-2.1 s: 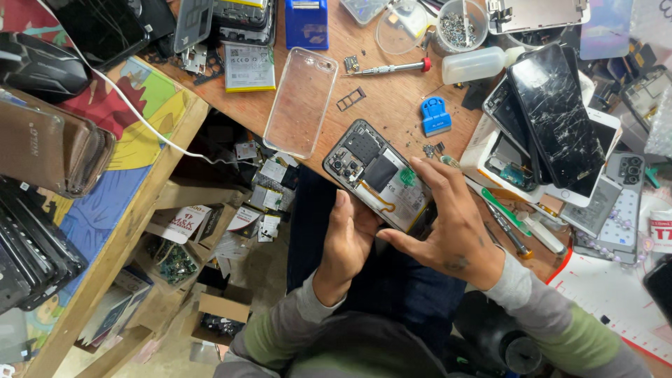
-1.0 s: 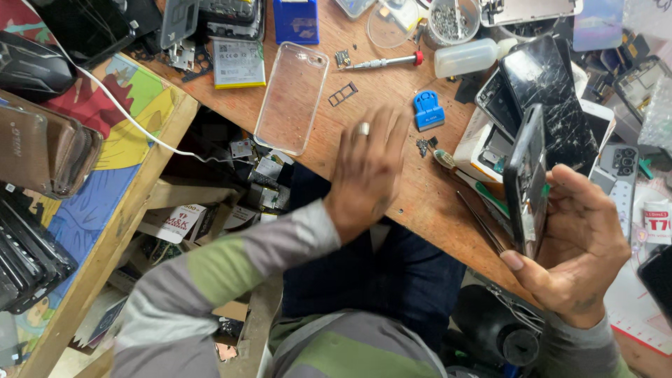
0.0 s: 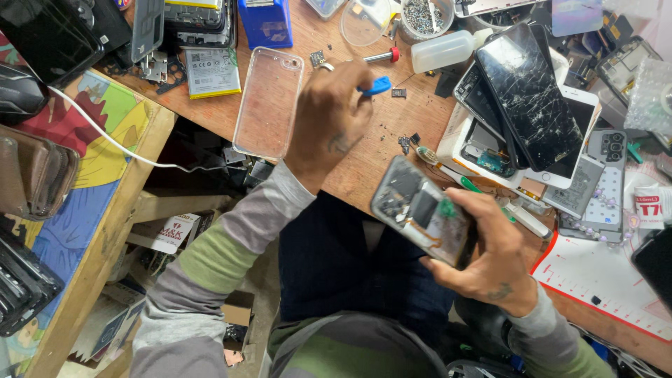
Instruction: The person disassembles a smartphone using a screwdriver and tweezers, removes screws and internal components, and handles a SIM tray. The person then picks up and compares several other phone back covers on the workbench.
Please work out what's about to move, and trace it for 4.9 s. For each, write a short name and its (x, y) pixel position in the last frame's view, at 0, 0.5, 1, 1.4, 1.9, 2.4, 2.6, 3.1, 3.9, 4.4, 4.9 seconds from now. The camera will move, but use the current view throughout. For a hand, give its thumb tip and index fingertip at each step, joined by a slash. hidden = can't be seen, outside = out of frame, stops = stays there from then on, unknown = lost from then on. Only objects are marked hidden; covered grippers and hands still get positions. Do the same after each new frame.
smartphone with back cover removed: (423, 212) (398, 214) (405, 214) (402, 205) (417, 202) (416, 223) (418, 229) (419, 230) (407, 228) (408, 226) (394, 206)
small blue plastic tool: (377, 86) (433, 105) (412, 110) stops
black SIM tray: (325, 97) (325, 97) (325, 97) (335, 98) (293, 51) (344, 159) (354, 159) (370, 178) (367, 182) hidden hidden
left hand: (370, 93)/(367, 87) (423, 103)/(427, 97) (329, 53)/(325, 51) (335, 105)/(324, 98) (305, 71)/(295, 45) (343, 165)/(337, 151) (353, 168)/(345, 151) (369, 189)/(370, 157) (359, 185)/(360, 161) (367, 203)/(360, 185) (341, 193)/(337, 165)
right hand: (428, 260)/(454, 192) (409, 252)/(427, 193) (414, 254)/(435, 193) (409, 243)/(436, 184) (415, 238)/(452, 184) (458, 266)/(408, 209) (470, 256)/(398, 207) (471, 249)/(398, 208) (459, 247)/(386, 207) (460, 242)/(397, 200) (424, 259)/(400, 204)

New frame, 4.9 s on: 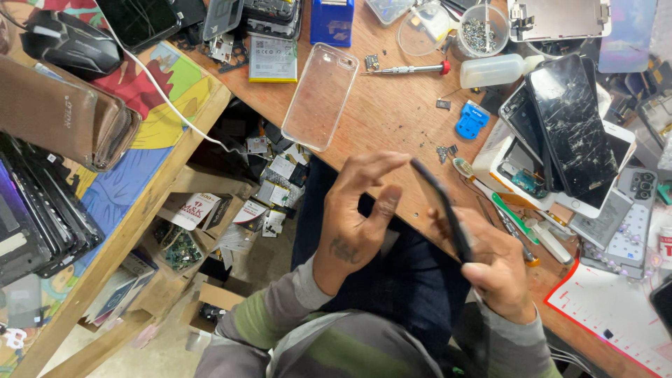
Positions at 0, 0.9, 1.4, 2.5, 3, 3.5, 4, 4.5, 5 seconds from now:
smartphone with back cover removed: (443, 210) (406, 174) (409, 168) (409, 181) stops
left hand: (398, 186)/(398, 159) (372, 205)/(368, 176) (377, 209)/(372, 175) (381, 167)/(382, 156) (353, 176)/(354, 168) (353, 180)/(354, 174) (352, 174)/(355, 169) stops
right hand: (464, 268)/(444, 211) (405, 214)/(441, 162) (408, 207)/(443, 161) (526, 80)/(533, 31) (502, 35)/(492, 13) (483, 54)/(476, 36) (484, 70)/(476, 44) (490, 61)/(480, 53) (509, 55)/(504, 47)

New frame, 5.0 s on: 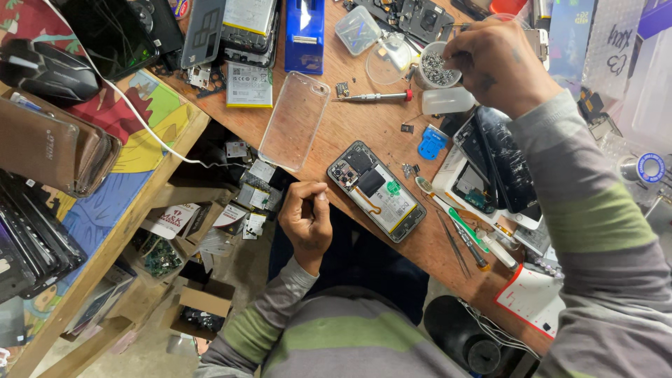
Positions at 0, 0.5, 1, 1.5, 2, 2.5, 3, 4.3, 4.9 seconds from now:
silver screwdriver with red cap: (376, 97) (376, 97) (376, 97) (376, 97) (376, 97) (376, 97) (376, 97) (377, 82) (457, 83)
left hand: (320, 190)/(322, 183) (319, 191)/(321, 186) (320, 192)/(322, 185) (317, 192)/(319, 186) (317, 192)/(319, 187) (317, 190)/(318, 185) (317, 187)/(319, 181) (317, 187)/(319, 178) (364, 118)/(362, 112)
right hand: (457, 66)/(450, 59) (400, 133)/(381, 127) (398, 122)/(386, 110) (397, 127)/(386, 116) (402, 124)/(395, 110) (395, 131)/(393, 123) (401, 137)/(406, 128) (417, 93)/(404, 87) (487, 107)/(500, 95)

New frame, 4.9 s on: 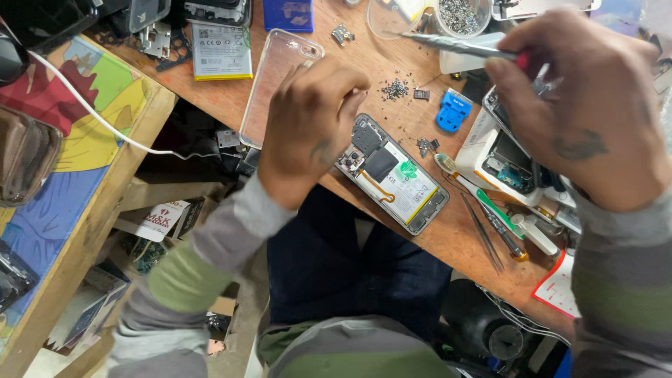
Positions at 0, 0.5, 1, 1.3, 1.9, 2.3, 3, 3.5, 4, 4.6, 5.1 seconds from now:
silver screwdriver with red cap: (467, 47) (517, 104) (488, 124) (441, 142) (416, 142) (404, 141) (385, 139) (376, 142) (373, 143) (372, 143) (359, 144)
left hand: (364, 92)/(362, 86) (374, 86)/(369, 88) (358, 117)/(347, 110) (330, 154)/(319, 142) (331, 163)/(324, 146) (335, 160)/(328, 147) (317, 169)/(336, 130) (320, 171)/(332, 130) (316, 168)/(320, 133) (315, 169)/(318, 134) (321, 170)/(317, 131)
right hand: (503, 73)/(519, 58) (539, 133)/(570, 110) (523, 121)/(538, 104) (468, 138)/(509, 115) (431, 137)/(462, 105) (386, 153)/(430, 98) (363, 149)/(390, 102) (354, 150)/(372, 110) (353, 153)/(367, 112) (351, 152)/(364, 109) (318, 153)/(313, 112)

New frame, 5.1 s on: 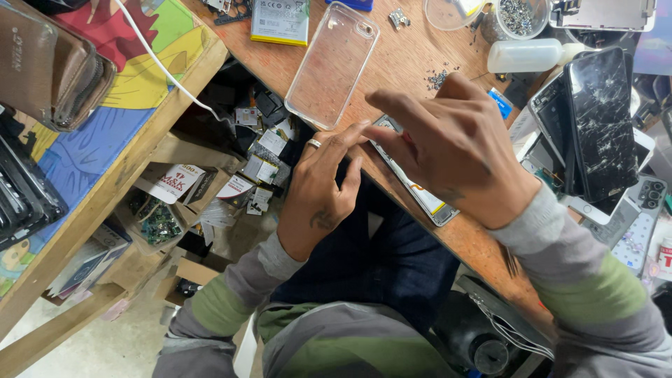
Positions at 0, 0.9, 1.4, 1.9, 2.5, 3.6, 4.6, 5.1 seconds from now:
silver screwdriver with red cap: (411, 137) (388, 134) (380, 126) (551, 93) (612, 114) (607, 124) (608, 123) (531, 125)
left hand: (359, 160)/(364, 120) (393, 190)/(369, 121) (401, 196)/(366, 111) (385, 152)/(374, 115) (418, 71)/(440, 67) (397, 91)/(430, 81) (374, 94)/(416, 77) (397, 89)/(433, 77)
right hand: (367, 140)/(370, 98) (384, 158)/(394, 129) (378, 146)/(386, 121) (520, 98)/(572, 66) (574, 111)/(642, 82) (573, 123)/(640, 89) (567, 124)/(631, 87) (509, 132)/(539, 101)

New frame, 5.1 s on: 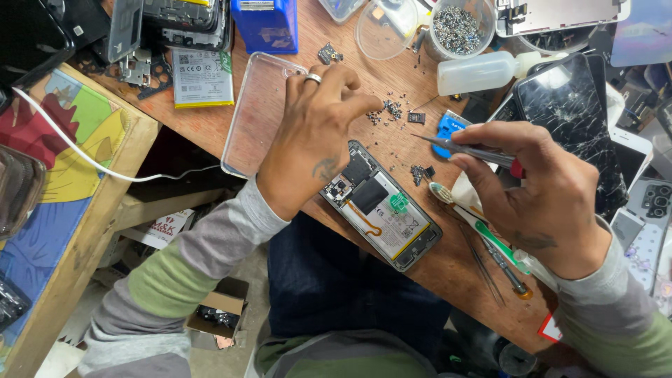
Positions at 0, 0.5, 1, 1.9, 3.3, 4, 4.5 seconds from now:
silver screwdriver with red cap: (472, 151) (479, 150) (475, 149) (477, 147) stops
left hand: (343, 118)/(377, 102) (339, 118)/(362, 111) (344, 124)/(377, 107) (338, 121)/(357, 108) (339, 111)/(362, 96) (364, 109)/(369, 106) (374, 108)/(368, 104)
right hand: (454, 158)/(476, 127) (461, 154)/(484, 125) (457, 153)/(478, 127) (461, 152)/(483, 123) (466, 149)/(495, 122) (465, 152)/(490, 122) (461, 150)/(490, 120)

